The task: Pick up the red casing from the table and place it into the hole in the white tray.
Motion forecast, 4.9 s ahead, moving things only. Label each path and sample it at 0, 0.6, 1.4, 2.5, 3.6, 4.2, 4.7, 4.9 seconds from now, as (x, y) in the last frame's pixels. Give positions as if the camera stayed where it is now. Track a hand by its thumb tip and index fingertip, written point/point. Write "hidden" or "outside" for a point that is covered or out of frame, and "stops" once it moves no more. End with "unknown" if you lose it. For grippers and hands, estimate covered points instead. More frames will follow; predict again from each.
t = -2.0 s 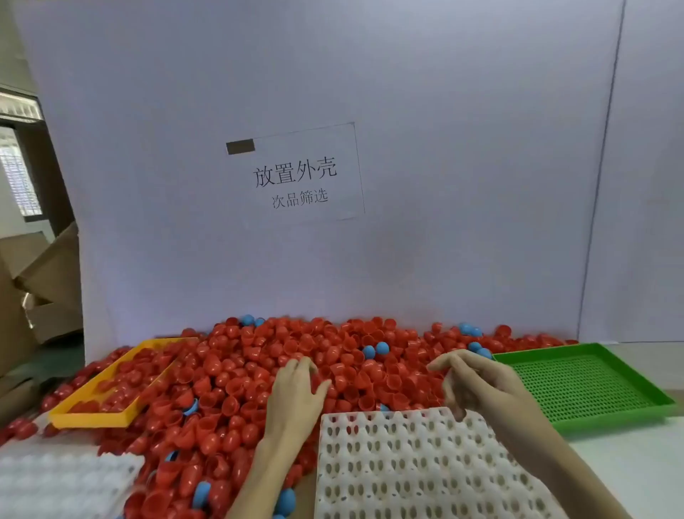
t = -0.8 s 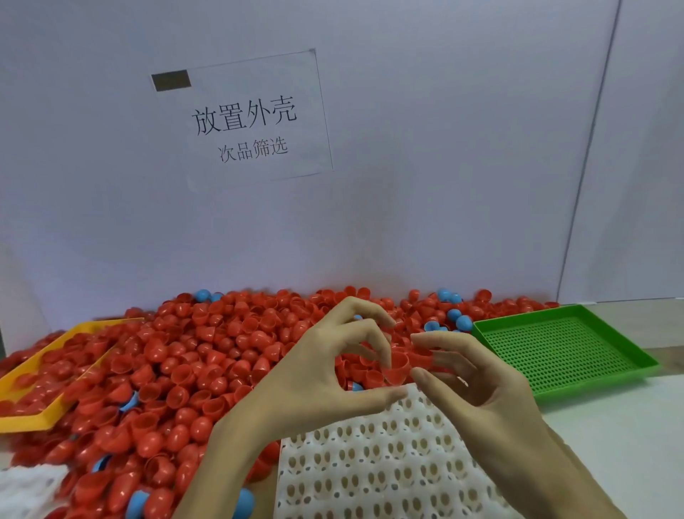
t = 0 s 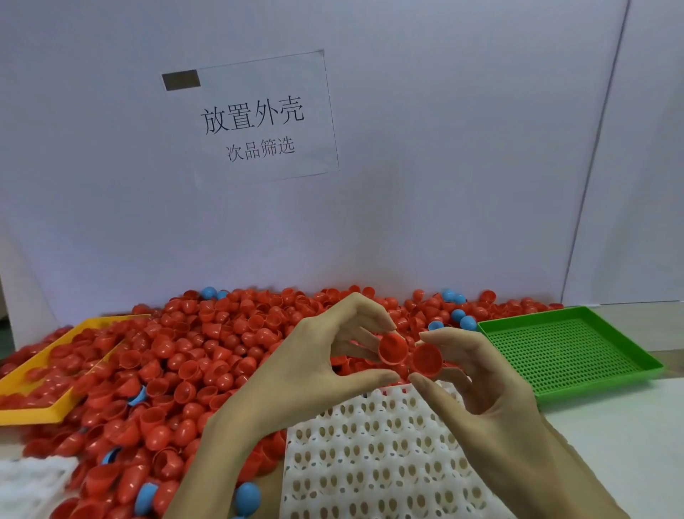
white perforated tray: (390, 462) (390, 462) (390, 462) (366, 487) (381, 494) stops
red plastic casing: (409, 354) (305, 387) (298, 414) (294, 405) hidden hidden hidden hidden
red plastic casing: hidden hidden hidden (352, 393) (335, 389) (345, 401) (344, 424) (339, 426)
left hand: (398, 370)/(393, 323) (333, 388)/(309, 395) (313, 422)/(307, 390) (292, 411)/(292, 376) (309, 382)/(345, 389) (319, 391)/(349, 405) (338, 416)/(343, 400) (334, 424)/(330, 417)
right hand: (416, 381)/(425, 338) (408, 383)/(410, 346) (404, 389)/(388, 392) (358, 405)/(357, 392) (355, 395)/(343, 350) (368, 384)/(349, 377) (351, 399)/(339, 436) (347, 419)/(341, 413)

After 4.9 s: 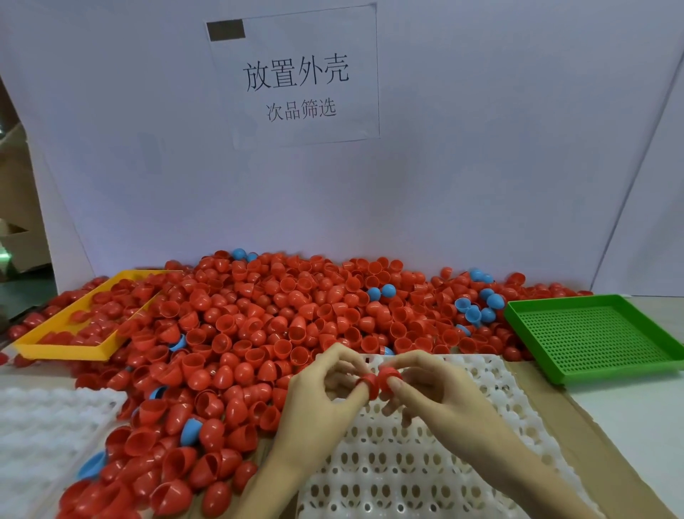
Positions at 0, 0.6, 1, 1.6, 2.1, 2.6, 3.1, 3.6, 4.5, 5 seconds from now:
red plastic casing: (378, 383) (339, 363) (348, 364) hidden hidden hidden hidden hidden hidden hidden
red plastic casing: hidden hidden hidden hidden (403, 307) (381, 367) (394, 368) (403, 373) (405, 379) (365, 366)
left hand: (373, 381)/(371, 373) (335, 360)/(344, 358) (352, 365)/(356, 369) (360, 373)/(365, 355) (359, 370)/(360, 377) (387, 378)/(375, 329) (394, 379)/(370, 340) (406, 384)/(399, 361) (403, 385)/(400, 383) (367, 362)/(364, 347)
right hand: (387, 377)/(380, 371) (412, 370)/(397, 361) (414, 373)/(397, 366) (420, 318)/(408, 312) (407, 312)/(400, 295) (395, 378)/(378, 350) (408, 388)/(409, 351) (421, 356)/(415, 384) (395, 411)/(407, 380) (411, 388)/(398, 371)

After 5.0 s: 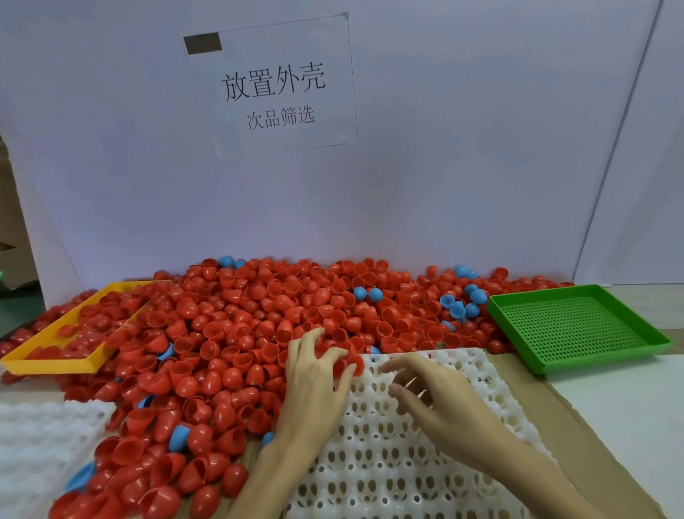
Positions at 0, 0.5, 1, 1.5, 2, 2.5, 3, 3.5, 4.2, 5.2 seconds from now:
red plastic casing: hidden hidden hidden hidden (390, 334) (393, 376) (388, 376) (383, 372) (380, 374) (376, 366)
left hand: (352, 361)/(349, 346) (368, 382)/(368, 375) (355, 370)/(361, 356) (359, 377)/(365, 351) (359, 379)/(366, 347) (398, 393)/(394, 356) (386, 387)/(366, 331) (379, 373)/(368, 343) (359, 354)/(375, 360) (395, 413)/(372, 408)
right hand: (394, 384)/(380, 368) (396, 384)/(383, 374) (396, 382)/(382, 376) (413, 342)/(392, 333) (392, 337)/(388, 322) (391, 381)/(394, 355) (392, 392)/(387, 351) (388, 386)/(384, 353) (391, 385)/(384, 362) (380, 350)/(373, 346)

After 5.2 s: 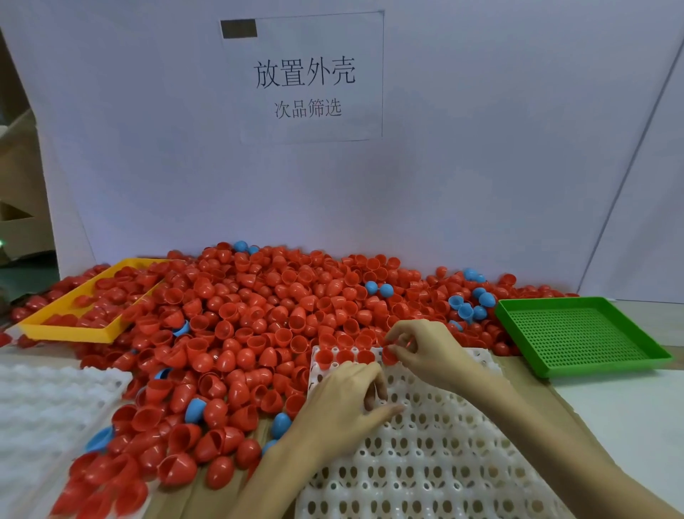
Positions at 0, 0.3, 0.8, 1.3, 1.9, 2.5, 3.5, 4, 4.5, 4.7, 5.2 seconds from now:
red plastic casing: hidden hidden hidden (371, 302) (391, 363) (380, 342) (406, 380) (421, 350) (405, 359) stops
left hand: (407, 402)/(384, 395) (403, 403)/(383, 395) (402, 402)/(385, 392) (401, 399)/(386, 392) (390, 366)/(380, 340) (380, 351)/(389, 357) (391, 367)/(382, 366) (408, 402)/(394, 410) (411, 400)/(397, 404) stops
right hand: (392, 342)/(384, 338) (388, 347)/(383, 341) (381, 308)/(352, 303) (396, 303)/(374, 295) (412, 379)/(406, 378) (423, 353)/(413, 332) (416, 381)/(409, 363) (425, 343)/(416, 339) (391, 318)/(379, 313) (366, 318)/(322, 288) (361, 310)/(352, 286)

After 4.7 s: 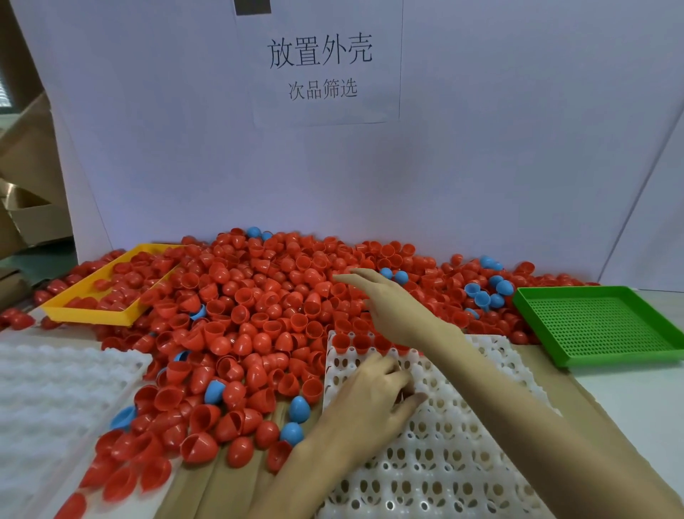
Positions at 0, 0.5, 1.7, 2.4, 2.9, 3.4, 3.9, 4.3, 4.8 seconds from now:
red plastic casing: hidden (377, 289) (422, 339) hidden hidden hidden hidden hidden hidden
red plastic casing: hidden hidden hidden hidden (344, 301) (426, 344) (417, 349) (469, 334) (443, 345)
left hand: (427, 385)/(412, 388) (424, 385)/(411, 389) (413, 346)/(408, 336) (334, 330)/(325, 319) (349, 330)/(350, 310) (426, 360)/(412, 366) (414, 353)/(401, 329) (429, 396)/(422, 379) (427, 396)/(421, 383)
right hand: (382, 304)/(337, 274) (377, 296)/(368, 272) (436, 354)/(440, 320) (443, 356)/(430, 343) (443, 356)/(430, 344) (435, 361)/(431, 334) (427, 369)/(421, 343) (464, 343)/(472, 341) (438, 347)/(439, 344)

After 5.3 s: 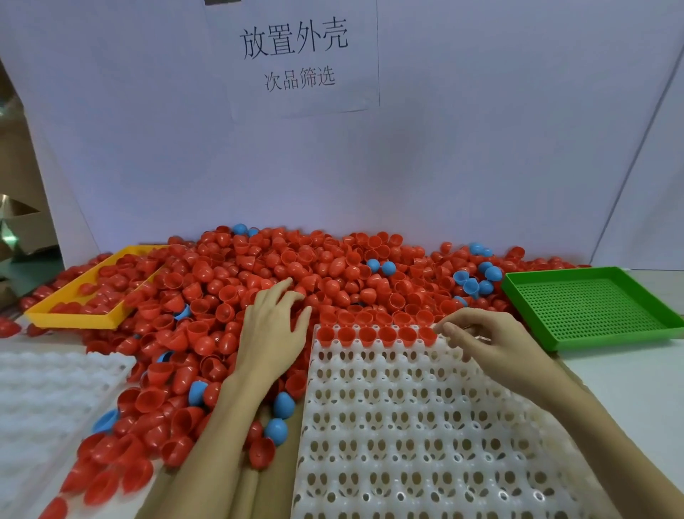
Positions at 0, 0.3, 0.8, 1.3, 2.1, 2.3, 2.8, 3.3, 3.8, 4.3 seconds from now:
red plastic casing: hidden (301, 289) (384, 346) (387, 336) (406, 360) (451, 335) (449, 335) (449, 335) (449, 335) hidden
red plastic casing: hidden hidden hidden hidden hidden hidden hidden hidden (308, 301) (385, 338)
left hand: (308, 310)/(303, 299) (311, 308)/(298, 286) (401, 358)/(394, 350) (392, 348)/(375, 306) (402, 343)/(393, 326) (424, 381)/(420, 349) (427, 400)/(426, 371) (320, 310)/(317, 296) (320, 309)/(314, 288) (395, 349)/(376, 317)
right hand: (445, 327)/(435, 332) (447, 330)/(435, 335) (399, 362)/(392, 332) (407, 353)/(404, 330) (412, 364)/(406, 352) (454, 330)/(452, 323) (451, 325)/(442, 311) (459, 327)/(448, 322) (462, 326)/(450, 324) (416, 354)/(405, 324)

